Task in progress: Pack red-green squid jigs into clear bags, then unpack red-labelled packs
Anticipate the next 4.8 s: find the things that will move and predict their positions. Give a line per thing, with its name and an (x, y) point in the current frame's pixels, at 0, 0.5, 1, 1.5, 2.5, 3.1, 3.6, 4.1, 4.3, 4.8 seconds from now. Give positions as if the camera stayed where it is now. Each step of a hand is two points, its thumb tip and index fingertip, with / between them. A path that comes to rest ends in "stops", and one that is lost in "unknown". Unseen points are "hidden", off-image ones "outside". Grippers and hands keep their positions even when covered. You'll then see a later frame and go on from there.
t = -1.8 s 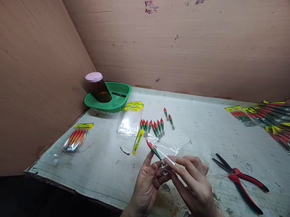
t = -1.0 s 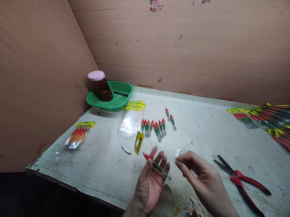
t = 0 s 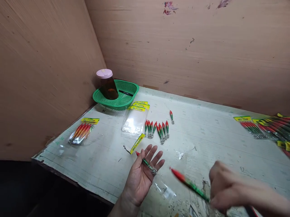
clear bag with yellow header: (150, 164) (154, 166) (151, 164) (153, 165) (149, 163) (150, 165) (150, 165) (151, 166) (150, 166) (143, 165)
red-green squid jig: (146, 162) (149, 168) (149, 167) (150, 169) (144, 165) (144, 167) (146, 169) (149, 171) (147, 171) (139, 168)
red-green squid jig: (173, 139) (160, 173) (160, 167) (156, 162) (147, 159) (148, 162) (150, 163) (151, 164) (150, 164) (139, 162)
red-green squid jig: (172, 116) (172, 116) (172, 116) (172, 116) (171, 182) (159, 166) (156, 160) (155, 159) (154, 160) (142, 157)
left hand: (143, 151)/(150, 147) (148, 153)/(157, 149) (147, 153)/(154, 147) (148, 156)/(155, 150) (145, 153)/(150, 148) (145, 154)/(150, 149) (148, 156)/(152, 150) (149, 157)/(155, 152) (148, 158)/(154, 152) (142, 158)/(144, 151)

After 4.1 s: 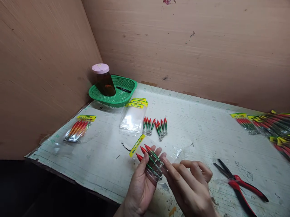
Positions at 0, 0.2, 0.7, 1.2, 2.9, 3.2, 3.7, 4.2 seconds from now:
clear bag with yellow header: (149, 162) (148, 163) (142, 162) (142, 159) (146, 161) (146, 159) (148, 161) (154, 163)
red-green squid jig: (147, 167) (146, 167) (137, 164) (138, 161) (143, 165) (142, 165) (143, 169) (150, 175)
red-green squid jig: (150, 160) (149, 161) (139, 159) (141, 156) (145, 160) (145, 160) (146, 164) (154, 169)
red-green squid jig: (154, 156) (154, 156) (141, 154) (142, 152) (147, 156) (147, 155) (148, 159) (158, 165)
red-green squid jig: (165, 125) (165, 125) (165, 125) (185, 163) (149, 151) (150, 150) (151, 155) (162, 162)
red-green squid jig: (162, 126) (162, 126) (162, 126) (162, 126) (186, 184) (172, 165) (163, 160) (166, 159)
left hand: (148, 154)/(153, 148) (147, 155)/(152, 149) (141, 154)/(142, 147) (143, 153)/(144, 146) (148, 156)/(151, 151) (149, 158)/(148, 143) (150, 156)/(156, 150) (159, 163)/(164, 154)
right hand: (170, 171)/(165, 157) (169, 170)/(165, 156) (170, 134)/(168, 132) (206, 183)/(198, 173) (214, 213)/(207, 199) (195, 185)/(182, 179) (200, 186)/(182, 177) (189, 174)/(188, 178)

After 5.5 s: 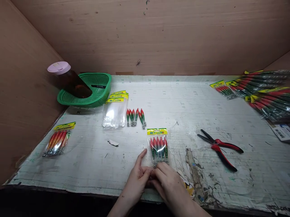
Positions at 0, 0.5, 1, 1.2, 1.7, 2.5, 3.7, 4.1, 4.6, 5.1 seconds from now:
clear bag with yellow header: (159, 149) (158, 149) (158, 148) (157, 148) (157, 149) (157, 145) (157, 151) (157, 154) stops
red-green squid jig: (152, 150) (151, 150) (151, 149) (151, 149) (151, 150) (151, 146) (150, 152) (151, 155) stops
red-green squid jig: (155, 149) (154, 149) (155, 148) (154, 148) (154, 150) (154, 145) (153, 151) (154, 154) stops
red-green squid jig: (159, 149) (158, 148) (158, 148) (157, 148) (157, 149) (157, 144) (157, 151) (158, 154) stops
red-green squid jig: (162, 149) (161, 148) (161, 148) (161, 147) (161, 149) (161, 144) (161, 151) (161, 154) stops
red-green squid jig: (165, 149) (165, 148) (164, 148) (164, 147) (164, 149) (164, 144) (164, 150) (165, 154) stops
left hand: (155, 167)/(145, 150) (155, 165)/(144, 151) (154, 168)/(145, 151) (155, 168)/(145, 150) (145, 167)/(142, 151) (148, 163)/(160, 151) (146, 174)/(152, 177) (146, 172)/(150, 177) (147, 170)/(150, 173) (146, 164)/(148, 172)
right hand: (154, 176)/(151, 180) (186, 169)/(186, 175) (154, 176)/(153, 178) (154, 178)/(154, 182) (227, 156)/(224, 152) (162, 162)/(156, 160) (178, 177)/(171, 178) (174, 170)/(172, 175) (170, 165)/(170, 171) (170, 162)/(171, 170)

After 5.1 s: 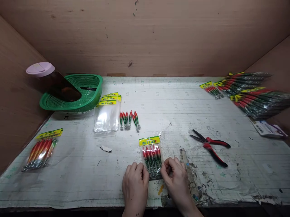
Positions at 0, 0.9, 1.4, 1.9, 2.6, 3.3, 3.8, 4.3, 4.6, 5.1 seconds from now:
clear bag with yellow header: (151, 157) (249, 98) (223, 87) (212, 90) stops
clear bag with yellow header: (106, 116) (106, 116) (106, 116) (106, 116) (98, 115) (112, 154) (124, 150) (115, 151) (117, 152) (118, 153)
red-green squid jig: (136, 119) (136, 119) (136, 119) (136, 119) (136, 119) (133, 139) (124, 153) (117, 157) (115, 156) (118, 155)
right hand: (165, 164)/(166, 172) (268, 99)/(265, 101) (222, 86)/(227, 84) (191, 97)/(192, 92) (140, 129)/(136, 130) (146, 150)/(143, 145) (142, 171)/(132, 166) (144, 168)/(134, 164) (141, 157)/(133, 155) (141, 159)/(135, 160)

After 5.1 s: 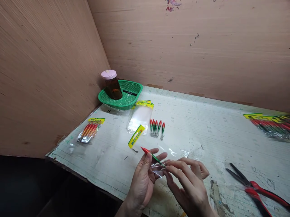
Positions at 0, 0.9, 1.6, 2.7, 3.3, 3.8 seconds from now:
clear bag with yellow header: (151, 156) (150, 153) (149, 154) (147, 162) (151, 162) (150, 164)
red-green squid jig: (153, 157) (157, 155) (147, 161) (143, 158) (148, 162) (148, 170)
red-green squid jig: (163, 130) (163, 130) (163, 130) hidden (154, 155) (150, 165)
left hand: (149, 152)/(156, 152) (143, 154)/(153, 144) (146, 158)/(154, 147) (144, 154)/(152, 149) (151, 158)/(159, 153) (144, 158)/(151, 148)
right hand: (172, 171)/(168, 169) (176, 168)/(174, 162) (169, 173)/(161, 171) unknown

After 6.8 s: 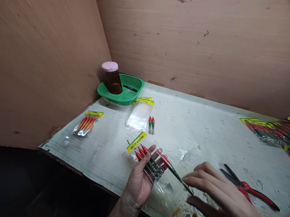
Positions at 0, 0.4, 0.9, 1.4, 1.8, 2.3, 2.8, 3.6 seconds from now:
clear bag with yellow header: (149, 162) (150, 163) (151, 163) (149, 162) (149, 163) (150, 161) (155, 164) (158, 164)
red-green squid jig: (145, 165) (145, 166) (145, 168) (142, 168) (143, 169) (144, 166) (149, 168) (151, 168)
red-green squid jig: (148, 162) (148, 162) (148, 164) (146, 164) (146, 165) (147, 163) (153, 165) (155, 166)
red-green squid jig: (173, 171) (160, 162) (155, 158) (152, 157) (153, 158) (153, 156) (159, 160) (161, 160)
red-green squid jig: (151, 157) (151, 159) (151, 161) (147, 161) (149, 161) (150, 159) (157, 162) (160, 162)
red-green squid jig: (153, 124) (153, 124) (153, 124) (153, 124) (153, 123) (191, 170) (184, 169) (174, 166)
left hand: (148, 152)/(153, 147) (148, 153)/(153, 148) (150, 155)/(154, 150) (149, 157)/(150, 149) (150, 159)/(150, 151) (151, 155)/(152, 149) (157, 157)/(158, 151) (161, 159)/(162, 154)
right hand: (190, 200)/(183, 187) (188, 187)/(175, 184) (173, 158)/(178, 161) (153, 137)/(150, 133) (156, 133)/(153, 131) (202, 178)/(196, 171) unknown

